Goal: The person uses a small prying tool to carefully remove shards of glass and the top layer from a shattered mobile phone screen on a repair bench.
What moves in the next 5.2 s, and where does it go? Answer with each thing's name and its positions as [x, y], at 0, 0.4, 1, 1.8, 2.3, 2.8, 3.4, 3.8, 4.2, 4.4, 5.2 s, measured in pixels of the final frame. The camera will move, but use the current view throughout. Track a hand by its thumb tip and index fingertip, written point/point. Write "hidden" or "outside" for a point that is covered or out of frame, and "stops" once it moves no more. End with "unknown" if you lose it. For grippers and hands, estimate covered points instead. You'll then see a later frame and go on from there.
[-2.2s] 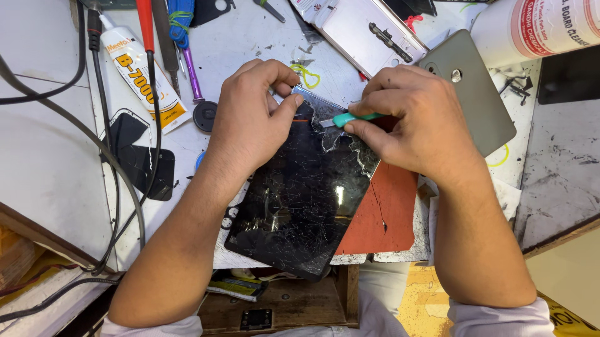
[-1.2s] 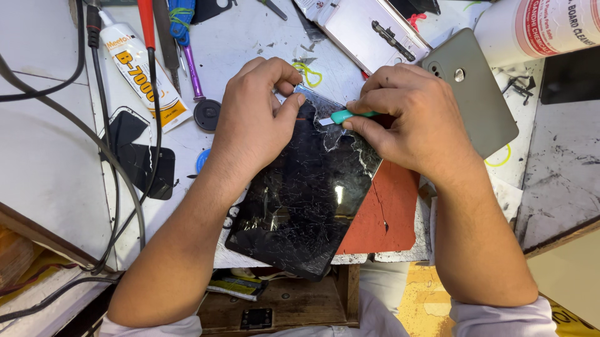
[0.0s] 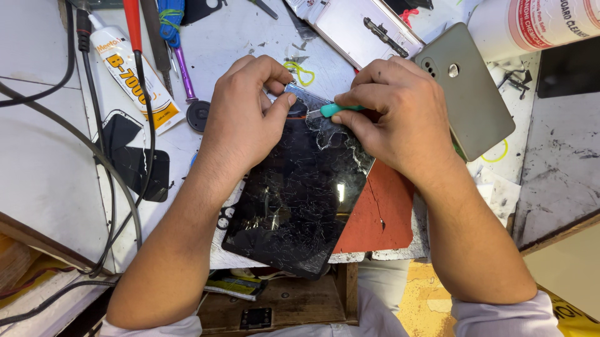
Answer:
teal utility knife: [330, 110] [351, 84] [335, 115] [331, 115] [335, 116] [334, 117] [331, 115] [328, 112] [336, 99] [337, 109] [330, 113]
right hand: [336, 119]/[341, 102] [355, 101]/[364, 85] [341, 126]/[345, 107] [336, 125]/[340, 108] [342, 124]/[347, 107] [341, 126]/[345, 109] [336, 124]/[342, 109] [334, 122]/[339, 104] [343, 108]/[351, 95] [347, 116]/[353, 101] [336, 122]/[340, 105]

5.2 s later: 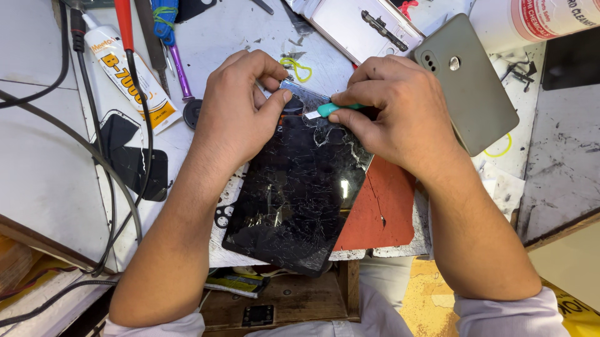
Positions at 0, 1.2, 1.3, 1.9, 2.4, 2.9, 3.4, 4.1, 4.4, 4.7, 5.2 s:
teal utility knife: [327, 110] [326, 106] [329, 99] [325, 107] [326, 104] [327, 112] [326, 109] [330, 110] [327, 104] [328, 108] [294, 102]
left hand: [286, 94]/[281, 78] [286, 95]/[280, 78] [286, 95]/[281, 78] [286, 95]/[281, 78] [284, 95]/[280, 78] [286, 95]/[280, 79] [286, 95]/[281, 79] [286, 95]/[278, 79] [285, 95]/[279, 79] [284, 94]/[278, 76] [267, 116]/[271, 96]
right hand: [333, 119]/[337, 101] [332, 110]/[340, 100] [332, 109]/[340, 97] [330, 113]/[338, 101] [331, 112]/[339, 96] [333, 122]/[339, 107] [331, 119]/[338, 102] [335, 120]/[342, 104] [331, 113]/[339, 98] [331, 119]/[340, 103] [303, 116]/[308, 96]

